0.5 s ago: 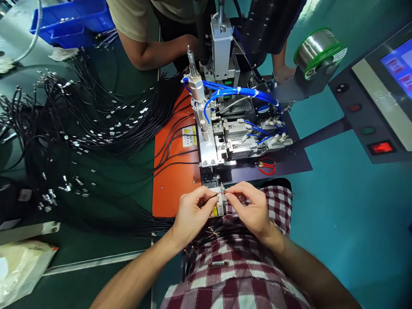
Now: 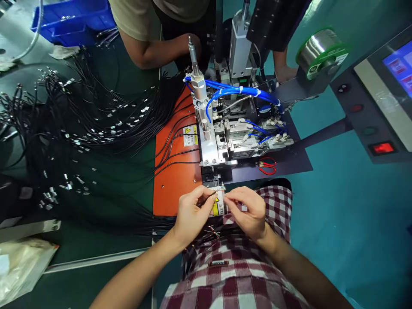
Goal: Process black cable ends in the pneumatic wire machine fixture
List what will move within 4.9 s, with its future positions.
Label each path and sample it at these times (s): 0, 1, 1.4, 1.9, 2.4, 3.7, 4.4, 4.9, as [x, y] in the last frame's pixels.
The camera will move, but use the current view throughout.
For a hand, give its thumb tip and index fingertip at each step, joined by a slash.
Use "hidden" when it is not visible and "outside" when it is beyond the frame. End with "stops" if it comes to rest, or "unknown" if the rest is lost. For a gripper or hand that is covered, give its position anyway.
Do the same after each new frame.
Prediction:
black cable with stripped end: [214, 194] [215, 192] [213, 193] [214, 194] [215, 193] [214, 184] [216, 177] [216, 177]
left hand: [216, 196]/[215, 200] [219, 193]/[217, 188] [216, 188]/[213, 195] [217, 191]/[215, 194] [219, 192]/[216, 195] [215, 185]/[213, 188] [206, 183]/[216, 177] [207, 183]/[215, 177]
right hand: [225, 198]/[224, 197] [218, 193]/[220, 196] [217, 195]/[220, 200] [218, 196]/[219, 200] [221, 191]/[221, 195] [220, 184]/[223, 189] [222, 174]/[223, 178] [221, 174]/[223, 178]

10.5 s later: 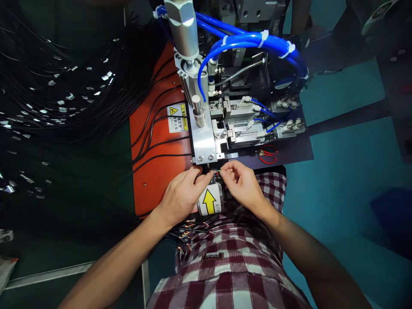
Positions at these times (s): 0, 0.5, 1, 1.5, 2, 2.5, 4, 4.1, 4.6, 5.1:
black cable with stripped end: [214, 173] [214, 173] [214, 172] [213, 172] [212, 171] [213, 172] [212, 172] [211, 172] [198, 175] [183, 175]
left hand: [202, 183]/[211, 171] [203, 183]/[211, 172] [203, 181]/[211, 172] [203, 182]/[212, 171] [202, 183]/[211, 172] [200, 185]/[210, 173] [199, 185]/[210, 172] [199, 186]/[210, 173] [189, 184]/[196, 175] [164, 180]/[171, 175]

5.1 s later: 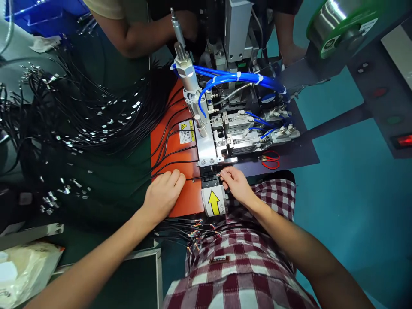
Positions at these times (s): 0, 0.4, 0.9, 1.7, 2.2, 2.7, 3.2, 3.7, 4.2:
black cable with stripped end: [191, 179] [174, 182] [173, 182] [178, 180] [183, 155] [170, 157] stops
black cable with stripped end: hidden hidden hidden hidden hidden hidden [123, 231] [186, 209] [202, 198]
left hand: [175, 183]/[181, 179] [210, 185]/[216, 176] [211, 184]/[217, 175] [184, 198]/[192, 180] [175, 172]/[186, 161] [146, 218]/[153, 214] [116, 228]/[115, 228] [170, 216]/[176, 212] [208, 201]/[215, 195]
right hand: [220, 170]/[222, 176] [220, 170]/[222, 177] [219, 169]/[221, 175] [222, 169]/[223, 174] [263, 183]/[260, 183] [255, 188]/[253, 189] [236, 197]/[236, 200] [211, 204]/[209, 202] [221, 199]/[221, 191]

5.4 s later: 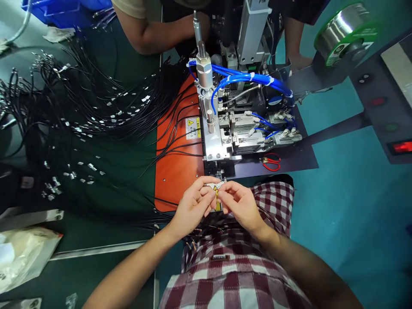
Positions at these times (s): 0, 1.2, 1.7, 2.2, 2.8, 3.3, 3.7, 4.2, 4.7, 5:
black cable with stripped end: [169, 203] [179, 204] [181, 205] [170, 200] [168, 205] [169, 205] [171, 207] [167, 207] stops
left hand: [217, 190]/[219, 184] [146, 160]/[146, 144] [153, 154]/[147, 139] [219, 191]/[219, 188] [219, 195]/[218, 193] [221, 199]/[221, 198] [222, 206]/[225, 205] [218, 193]/[215, 194] [216, 194]/[213, 193] [213, 191]/[210, 192]
right hand: [218, 192]/[219, 195] [219, 194]/[221, 198] [219, 194]/[221, 199] [219, 195]/[220, 200] [221, 195]/[223, 195] [224, 193]/[226, 197] [226, 198]/[228, 204] [223, 187]/[223, 192] [216, 192]/[218, 195] [214, 192]/[215, 195]

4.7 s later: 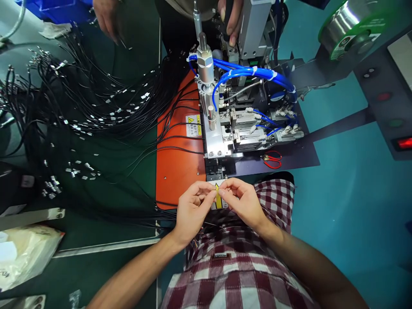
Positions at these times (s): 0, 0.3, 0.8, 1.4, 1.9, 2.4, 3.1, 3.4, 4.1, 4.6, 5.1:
black cable with stripped end: [168, 204] [168, 203] [167, 205] [167, 204] [167, 204] [167, 206] [166, 206] [166, 206] [167, 206] [173, 196] [173, 184]
left hand: [217, 191]/[214, 190] [215, 189]/[212, 190] [212, 187]/[211, 189] [215, 190]/[214, 189] [214, 188]/[212, 190] [218, 191]/[215, 193] [217, 189]/[216, 192] [216, 188]/[214, 193] [218, 189]/[214, 192] [220, 181]/[216, 185] [213, 177]/[222, 172]
right hand: [218, 190]/[220, 192] [216, 190]/[217, 193] [215, 192]/[216, 196] [218, 192]/[217, 196] [218, 192]/[218, 197] [220, 190]/[221, 195] [218, 189]/[219, 194] [220, 188]/[220, 192] [220, 187]/[221, 192] [223, 182]/[224, 187] [227, 168]/[228, 173]

